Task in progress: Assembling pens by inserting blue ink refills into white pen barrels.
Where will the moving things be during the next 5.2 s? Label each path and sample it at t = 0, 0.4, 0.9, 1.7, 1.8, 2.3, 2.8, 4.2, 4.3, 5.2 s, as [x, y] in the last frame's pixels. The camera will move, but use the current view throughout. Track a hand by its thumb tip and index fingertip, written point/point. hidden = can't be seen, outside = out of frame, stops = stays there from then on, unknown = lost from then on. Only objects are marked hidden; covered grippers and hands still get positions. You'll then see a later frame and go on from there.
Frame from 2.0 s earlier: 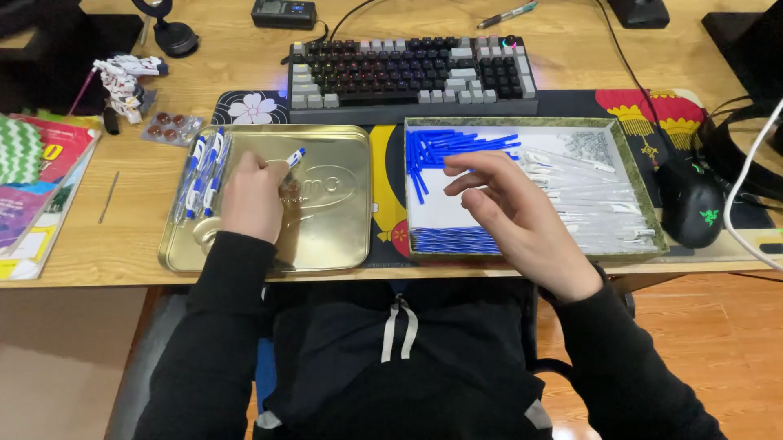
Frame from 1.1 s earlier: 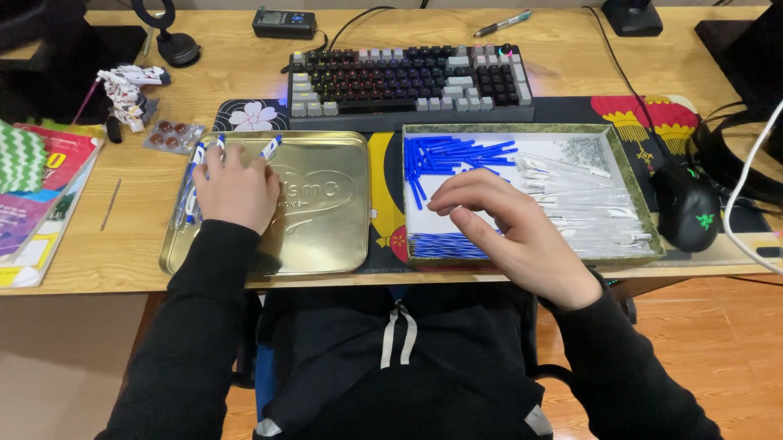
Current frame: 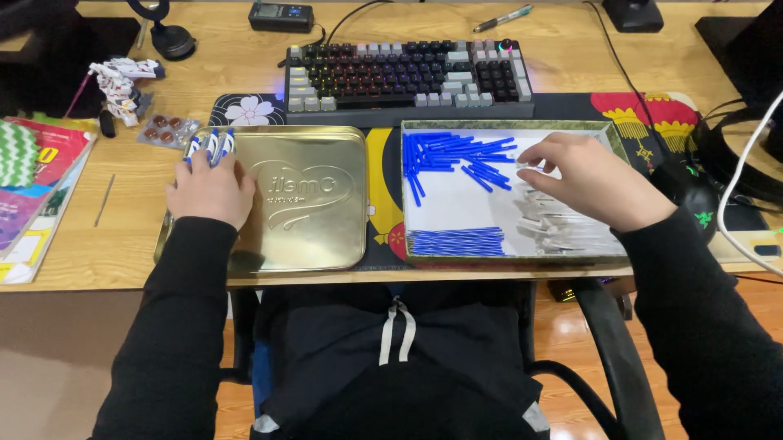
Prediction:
assembled blue and white pen: [224, 150] [222, 156] [218, 166] stops
clear pen barrel with white clip: hidden hidden [534, 183] [457, 177] [446, 184] [473, 269] [468, 271] [467, 267] [463, 256] [407, 223]
left hand: [246, 173]/[231, 159] [255, 175]/[229, 139] [306, 185]/[295, 157] [471, 181]/[483, 155] [452, 193]/[462, 173] [483, 272]/[495, 263] [479, 275]/[492, 267] [483, 277]/[485, 250] [474, 264]/[470, 246] [421, 229]/[424, 210]
right hand: [529, 174]/[526, 165] [522, 197]/[523, 188] [525, 194]/[525, 188] [488, 162]/[470, 144] [495, 134]/[477, 123] [531, 149]/[532, 142] [552, 147]/[548, 145] [575, 139]/[578, 140] [573, 136]/[577, 136] [444, 218]/[430, 211]

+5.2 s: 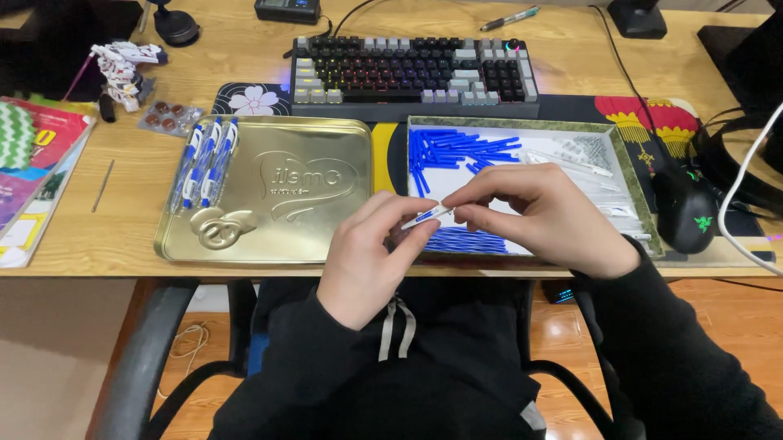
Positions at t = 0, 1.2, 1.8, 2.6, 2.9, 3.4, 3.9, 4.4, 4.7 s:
clear pen barrel with white clip: [418, 220] [409, 206] [412, 211] [418, 229] [397, 216] [405, 223] [399, 222] [397, 219] [403, 223]
thin blue ink refill: hidden hidden hidden [444, 227] [453, 199] [451, 211] [444, 207] [436, 196] hidden
left hand: [433, 226]/[435, 207] [419, 216]/[420, 198] [422, 219]/[422, 203] [424, 237]/[432, 220] [409, 218]/[411, 208] [421, 230]/[424, 214] [424, 218]/[433, 204] [417, 215]/[412, 216] [425, 221]/[423, 214]
right hand: [458, 216]/[443, 209] [430, 225]/[433, 207] [429, 236]/[433, 229] [445, 225]/[439, 226] [478, 200]/[467, 193] [473, 207]/[466, 202] [467, 204]/[458, 202] [467, 98]/[452, 113] [426, 161]/[425, 150]

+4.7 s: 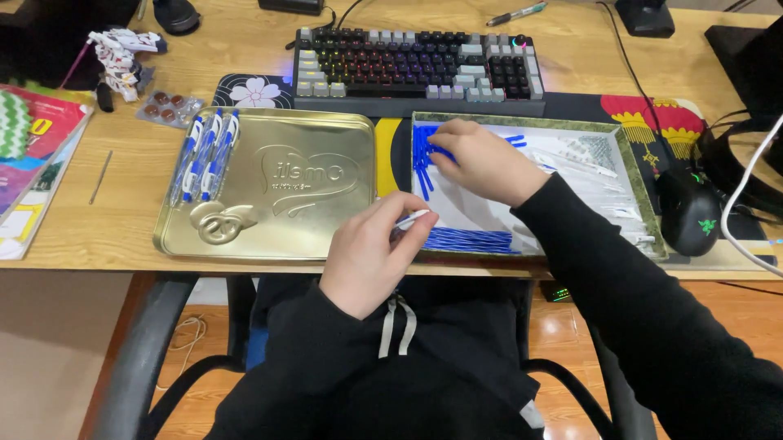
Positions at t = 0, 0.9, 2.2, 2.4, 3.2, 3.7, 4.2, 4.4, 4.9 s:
clear pen barrel with white clip: [409, 221] [411, 229] [392, 225] [393, 219] [395, 219] [405, 218] [424, 218] [435, 216] [456, 216]
blue plastic pen plunger: hidden [442, 143] [441, 185] [436, 188] [435, 194] [432, 204] [454, 205] [468, 206] [471, 208]
left hand: [431, 219]/[428, 213] [435, 228]/[430, 222] [421, 207]/[424, 212] [418, 205]/[423, 203] [421, 207]/[424, 205] [428, 213]/[420, 187] [447, 230]/[438, 206] [442, 223]/[444, 211] [470, 220]/[470, 212]
right hand: [431, 158]/[429, 146] [436, 151]/[441, 143] [439, 182]/[447, 169] [438, 191]/[436, 179] [438, 195]/[436, 175] [442, 203]/[435, 212] [457, 210]/[457, 196] [485, 189]/[512, 117] [474, 214]/[498, 133]

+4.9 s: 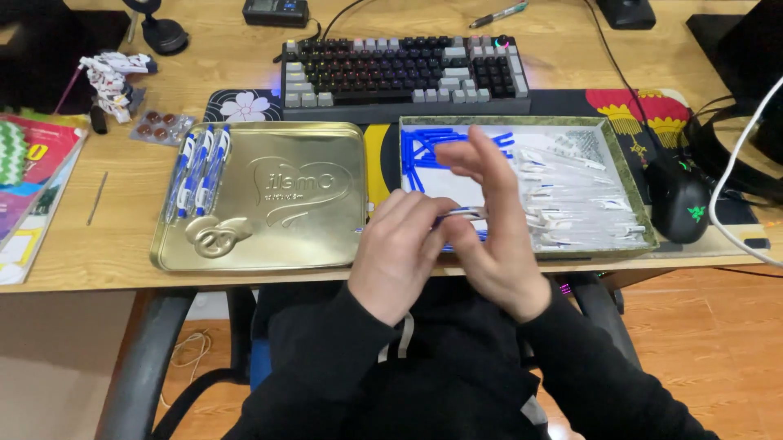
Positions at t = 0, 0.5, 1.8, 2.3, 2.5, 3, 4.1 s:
clear pen barrel with white clip: [440, 218] [427, 216] [444, 228] [345, 173] [279, 157] [275, 179] hidden
blue plastic pen plunger: [456, 208] [459, 210] [470, 219] [358, 139] [219, 139] hidden hidden
left hand: [454, 221]/[454, 212] [448, 219]/[434, 211] [450, 236]/[446, 209] [358, 178]/[357, 174] [276, 150]/[278, 142] [270, 184]/[270, 177] [217, 188]/[219, 184]
right hand: [452, 215]/[471, 134] [465, 205]/[466, 138] [479, 204]/[465, 152] [484, 195]/[490, 125] [485, 192]/[492, 125] [492, 178]/[484, 136] [489, 173]/[469, 156]

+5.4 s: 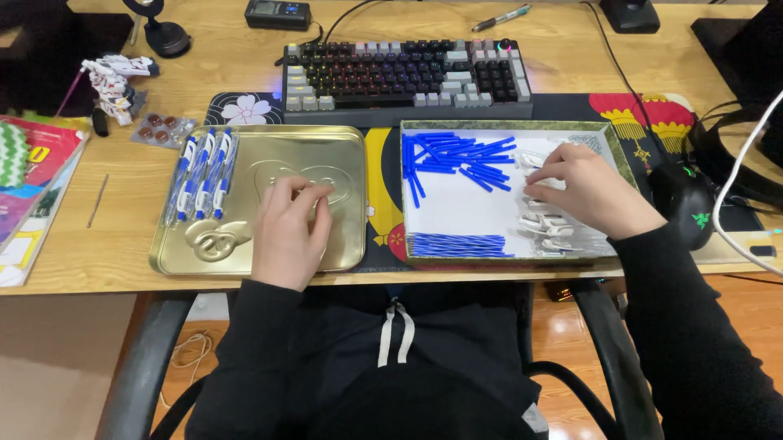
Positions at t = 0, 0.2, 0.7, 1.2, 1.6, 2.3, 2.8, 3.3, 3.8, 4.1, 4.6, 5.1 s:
clear pen barrel with white clip: hidden hidden [540, 177] [454, 197] [423, 215] [409, 223] [406, 223] [406, 222] [408, 225] [410, 226] [407, 223] [424, 238]
left hand: [323, 202]/[331, 191] [331, 205]/[341, 193] [337, 203]/[348, 191] [453, 214]/[448, 173] [437, 222]/[432, 198] [415, 233]/[417, 217] [413, 231]/[412, 218] [413, 232]/[412, 216] [415, 234]/[414, 219] [418, 237]/[415, 220] [413, 231]/[414, 214] [444, 243]/[446, 225]
right hand: [529, 192]/[529, 187] [529, 200]/[532, 196] [537, 177]/[538, 180] [463, 186]/[454, 184] [499, 147]/[486, 144] [544, 152]/[542, 155] [538, 162]/[541, 160] [560, 159]/[562, 165] [559, 158]/[561, 161] [560, 160]/[564, 159] [559, 155]/[566, 155] [521, 183]/[510, 178]

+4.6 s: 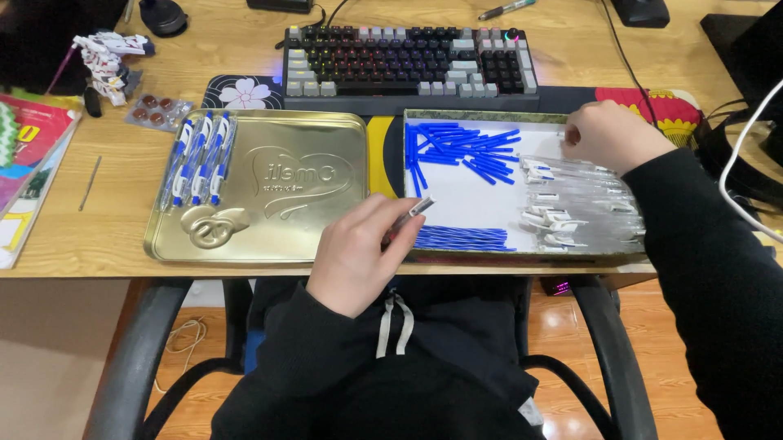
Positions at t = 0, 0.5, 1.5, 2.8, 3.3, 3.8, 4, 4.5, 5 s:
clear pen barrel with white clip: [411, 214] [429, 230] [422, 231] [414, 226] [399, 216] [406, 219] [411, 226] [389, 215] [391, 220]
thin blue ink refill: hidden hidden hidden hidden [435, 205] [438, 212] [438, 221] [443, 194] [439, 202]
left hand: [417, 222]/[419, 205] [449, 235]/[452, 218] [439, 234]/[445, 215] [432, 229]/[433, 214] [414, 225]/[419, 205] [421, 230]/[423, 205] [421, 235]/[425, 218] [406, 222]/[405, 203] [409, 222]/[417, 204]
right hand: [565, 149]/[572, 149] [529, 176]/[518, 171] [459, 216]/[442, 217] [433, 226]/[431, 221] [438, 211]/[435, 212] [448, 217]/[440, 213] [444, 222]/[437, 220] [475, 190]/[466, 185] [471, 197]/[462, 194]

